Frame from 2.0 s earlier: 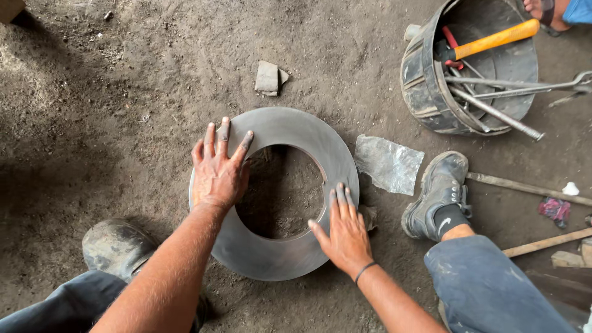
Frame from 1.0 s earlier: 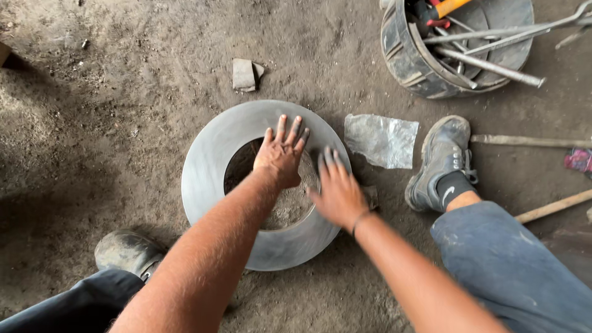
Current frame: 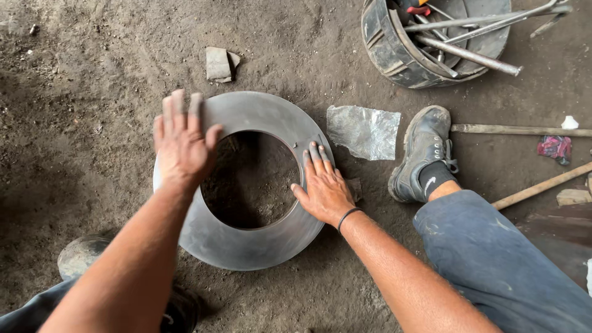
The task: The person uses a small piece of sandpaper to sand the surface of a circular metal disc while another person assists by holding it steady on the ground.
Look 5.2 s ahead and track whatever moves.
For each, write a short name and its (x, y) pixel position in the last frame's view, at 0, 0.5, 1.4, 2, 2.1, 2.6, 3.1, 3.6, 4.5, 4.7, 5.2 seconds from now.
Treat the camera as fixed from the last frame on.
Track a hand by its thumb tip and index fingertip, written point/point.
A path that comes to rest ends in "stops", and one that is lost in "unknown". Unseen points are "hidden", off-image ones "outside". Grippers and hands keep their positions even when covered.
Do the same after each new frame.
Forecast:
small dark sandpaper piece: (314, 152) (256, 100) (293, 124) (320, 169) (320, 145) (327, 179) (304, 221) (296, 238) (259, 270) (302, 226) (294, 222)
left hand: (221, 123)/(197, 93) (200, 133)/(177, 109) (199, 134)/(177, 123) (199, 135)/(179, 130) (198, 132)/(178, 126) (202, 134)/(182, 130) (202, 135)/(182, 131) (203, 136)/(183, 131) (201, 134)/(183, 134) (200, 134)/(181, 133) (186, 156)/(150, 152)
right hand: (294, 185)/(310, 150) (240, 143)/(249, 106) (283, 149)/(295, 114) (296, 193)/(320, 157) (300, 174)/(323, 142) (303, 201)/(326, 169) (282, 253)/(304, 214) (270, 278)/(294, 230) (242, 323)/(252, 268) (282, 271)/(299, 226) (276, 265)/(294, 220)

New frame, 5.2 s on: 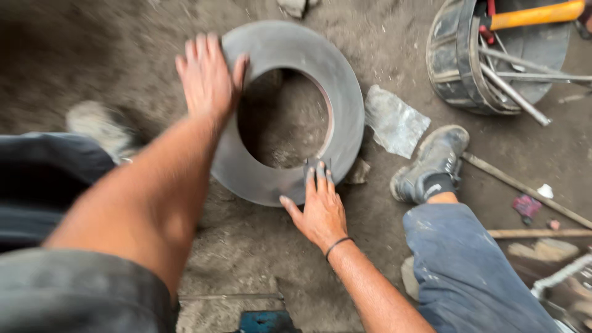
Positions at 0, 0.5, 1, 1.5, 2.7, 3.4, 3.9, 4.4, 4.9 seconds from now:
small dark sandpaper piece: (316, 169) (240, 143) (231, 161) (241, 171) (270, 190) (315, 180) (250, 176) (321, 182) (259, 176)
left hand: (248, 57)/(216, 35) (214, 61)/(219, 54) (207, 54)/(215, 52) (208, 51)/(214, 45) (208, 55)/(215, 46) (213, 55)/(221, 46) (214, 62)/(221, 46) (251, 84)/(235, 88) (250, 71)/(241, 98)
right hand: (284, 200)/(315, 168) (221, 190)/(239, 141) (216, 205)/(224, 155) (224, 217)/(235, 165) (252, 232)/(260, 181) (289, 218)/(310, 172) (231, 215)/(244, 170) (322, 174)/(328, 172) (256, 183)/(261, 182)

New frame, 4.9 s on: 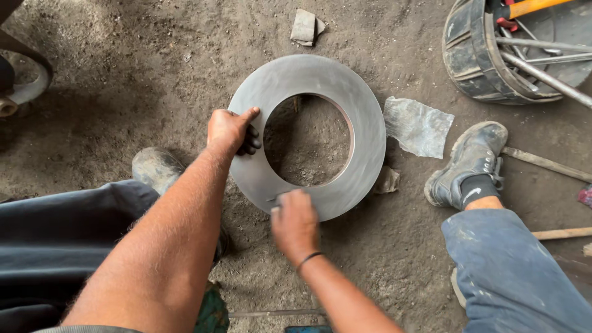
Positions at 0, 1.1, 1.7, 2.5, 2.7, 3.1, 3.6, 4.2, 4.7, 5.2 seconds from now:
small dark sandpaper piece: (280, 203) (340, 192) (355, 190) (300, 208) (284, 214) (327, 190) (342, 189) (354, 180) (358, 180) (364, 172)
left hand: (258, 107)/(254, 133) (258, 108)/(253, 134) (257, 109)/(252, 133) (257, 110)/(252, 135) (258, 109)/(253, 134) (257, 109)/(252, 133) (305, 173)/(296, 178) (310, 173)/(296, 179) (331, 187)/(314, 184) (336, 184)/(322, 181)
right hand: (278, 209)/(283, 208) (335, 191)/(342, 191) (350, 188)/(354, 186) (300, 212)/(300, 209) (285, 218)/(285, 215) (324, 189)/(326, 187) (338, 186)/(342, 184) (346, 177)/(352, 177) (364, 161)/(370, 163) (365, 161)/(372, 161)

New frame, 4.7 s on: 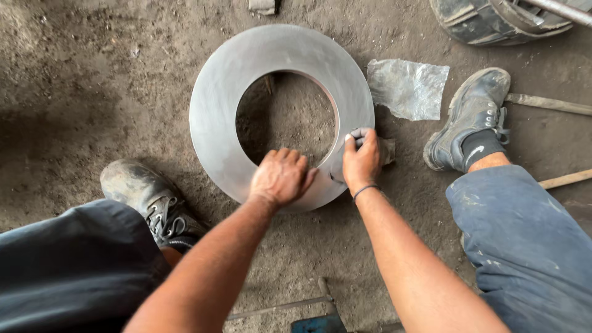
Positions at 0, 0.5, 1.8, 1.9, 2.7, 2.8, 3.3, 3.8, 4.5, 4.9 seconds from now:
small dark sandpaper piece: (344, 157) (349, 148) (330, 162) (326, 173) (319, 177) (339, 161) (334, 171) (307, 206) (332, 191) (323, 200)
left hand: (316, 170)/(299, 168) (321, 166)/(305, 165) (315, 158)/(302, 162) (315, 158)/(303, 162) (311, 153)/(300, 160) stops
right hand: (348, 137)/(354, 137) (349, 136)/(356, 135) (337, 145)/(345, 141) (324, 172)/(329, 166) (320, 173)/(325, 165) (340, 150)/(347, 146) (334, 163)/(339, 161) (309, 201)/(319, 200) (345, 177)/(347, 184) (334, 189)/(336, 195)

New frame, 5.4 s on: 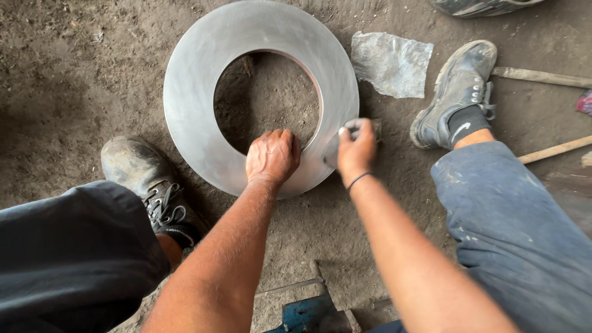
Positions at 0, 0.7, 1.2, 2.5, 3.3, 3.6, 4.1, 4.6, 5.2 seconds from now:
small dark sandpaper piece: (339, 145) (332, 132) (333, 122) (342, 114) (330, 117) (314, 145) (305, 166) (342, 110) (280, 170)
left hand: (295, 139)/(286, 147) (296, 139)/(287, 148) (295, 139)/(286, 147) (295, 139)/(287, 146) (295, 139)/(286, 145) (297, 138)/(286, 145) (296, 137)/(287, 143) (295, 136)/(286, 144) (195, 103)/(187, 113)
right hand: (343, 129)/(349, 129) (328, 126)/(335, 124) (330, 100)/(341, 100) (340, 92)/(349, 93) (330, 111)/(336, 110) (310, 146)/(316, 147) (303, 167)/(308, 159) (338, 107)/(347, 104) (279, 179)/(288, 174)

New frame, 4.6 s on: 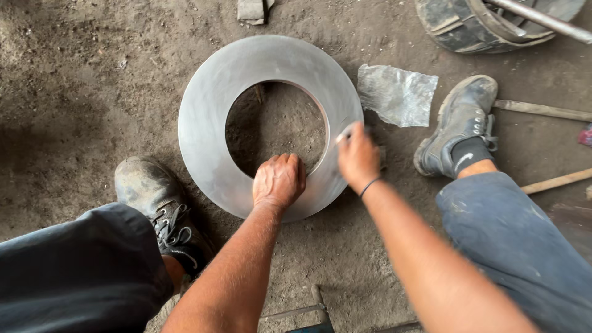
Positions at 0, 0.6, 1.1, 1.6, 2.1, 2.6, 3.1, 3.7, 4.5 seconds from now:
small dark sandpaper piece: (344, 140) (284, 196) (250, 212) (313, 187) (326, 182) (250, 206) (351, 141) (338, 148) (331, 165)
left hand: (300, 164)/(291, 171) (207, 132)/(198, 142) (197, 120)/(186, 128) (192, 115)/(181, 124) stops
right hand: (341, 137)/(349, 134) (283, 205)/(291, 200) (251, 218)/(256, 215) (313, 183)/(321, 182) (320, 180)/(328, 180) (249, 213)/(255, 211) (354, 120)/(364, 119) (341, 132)/(349, 130) (330, 158)/(338, 157)

